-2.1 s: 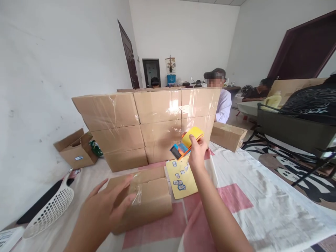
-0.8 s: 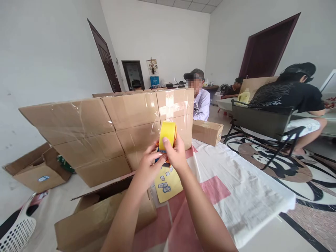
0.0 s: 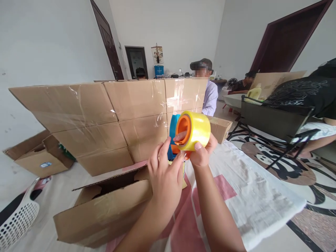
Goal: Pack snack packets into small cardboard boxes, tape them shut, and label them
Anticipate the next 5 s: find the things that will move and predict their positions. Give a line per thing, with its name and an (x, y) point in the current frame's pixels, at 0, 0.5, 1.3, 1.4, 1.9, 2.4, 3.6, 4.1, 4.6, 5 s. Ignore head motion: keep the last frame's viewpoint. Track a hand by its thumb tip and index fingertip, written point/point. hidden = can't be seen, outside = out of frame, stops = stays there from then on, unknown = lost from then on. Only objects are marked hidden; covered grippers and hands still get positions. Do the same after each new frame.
tape dispenser with yellow tape roll: (189, 134) (189, 134) (190, 135) (197, 136) (195, 132) (194, 136) (196, 133) (142, 153) stops
strip of clear tape: hidden hidden (189, 156) (192, 161) (190, 161) (187, 161) (174, 163) (143, 184) (100, 212) (52, 245)
left hand: (178, 159)/(184, 152) (183, 159)/(188, 158) (191, 165)/(193, 173) (194, 170)/(197, 178) (192, 168)/(193, 177) (189, 161)/(191, 169) (173, 170)/(178, 181) unknown
right hand: (197, 140)/(187, 136) (207, 142)/(191, 145) (207, 120)/(204, 135) (215, 118)/(207, 129) (193, 125)/(193, 125) (205, 114)/(196, 124) (207, 120)/(203, 121) (139, 148)/(141, 153) (137, 154)/(141, 159) (113, 194)/(109, 179)

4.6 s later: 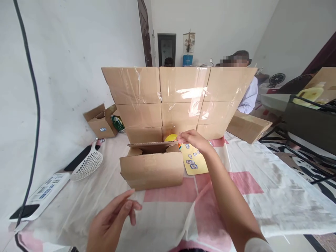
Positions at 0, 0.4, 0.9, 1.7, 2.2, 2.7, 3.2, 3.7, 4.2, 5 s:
strip of clear tape: (158, 162) (132, 171) (147, 161) (152, 156) (152, 155) (155, 141) (147, 151) (148, 156) stops
left hand: (130, 198)/(132, 192) (141, 168)/(134, 165) (154, 158)/(148, 155) (149, 160)/(141, 145) (149, 162)/(144, 145) (150, 161)/(147, 146) (149, 165)/(146, 153) (148, 166)/(146, 153) (149, 166)/(147, 152) (154, 165)/(135, 147)
right hand: (178, 131)/(180, 136) (163, 154)/(157, 145) (152, 154)/(151, 161) (157, 152)/(156, 158) (155, 150)/(156, 156) (158, 137)/(160, 144) (149, 141)/(152, 146) (149, 150)/(152, 154) (151, 151)/(153, 154) (153, 142)/(155, 148)

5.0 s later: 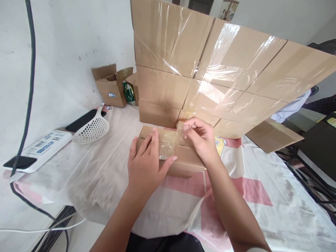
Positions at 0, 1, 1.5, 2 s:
small cardboard box: (171, 150) (169, 152) (168, 152) (162, 150)
left hand: (174, 154)/(157, 127) (168, 158)/(171, 149) (163, 161)/(173, 155) (155, 162)/(164, 156)
right hand: (181, 127)/(182, 135) (174, 135)/(183, 113) (216, 130)/(212, 133) (213, 150)/(211, 148)

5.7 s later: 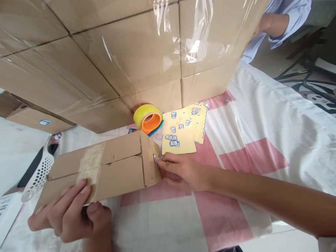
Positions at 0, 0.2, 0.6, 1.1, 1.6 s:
small cardboard box: (102, 172) (103, 174) (101, 176) (97, 179) (94, 185)
right hand: (165, 175)/(152, 164) (167, 176)/(151, 166) (167, 177)/(151, 167) (165, 182)/(150, 164) (158, 198)/(156, 161)

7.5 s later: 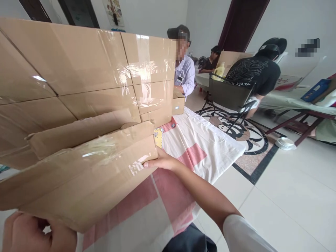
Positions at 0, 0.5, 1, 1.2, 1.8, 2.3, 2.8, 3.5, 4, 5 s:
small cardboard box with old tape and blue sticker: (89, 175) (130, 139) (181, 109) (176, 113) (176, 116) (56, 216) (37, 212) (47, 213) (33, 210) (33, 210)
green snack packet: hidden outside outside outside outside outside outside outside hidden (6, 217)
right hand: (143, 168)/(137, 150) (163, 140)/(157, 136) (198, 119)/(185, 122) (194, 121)/(184, 123) (189, 126)/(182, 125) (113, 206)/(104, 154) (116, 202)/(112, 172) (119, 189)/(123, 175) (118, 189)/(117, 178) (123, 183)/(119, 175)

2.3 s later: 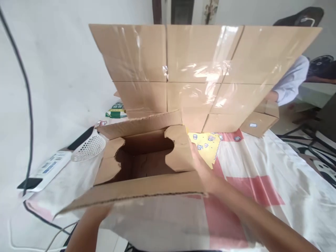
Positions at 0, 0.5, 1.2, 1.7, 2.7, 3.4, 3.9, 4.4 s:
small cardboard box with old tape and blue sticker: (147, 161) (134, 150) (136, 154) (134, 148) (134, 148) (134, 148) (135, 149) (139, 150)
green snack packet: (117, 111) (117, 111) (117, 111) (69, 74) (130, 145) (129, 144) (128, 144) (145, 146)
right hand: (171, 179)/(180, 136) (166, 176)/(172, 153) (171, 168)/(175, 159) (172, 168)/(172, 159) (182, 167)/(180, 158) (141, 138)/(140, 133) (155, 150)/(160, 148) (166, 145)/(176, 141)

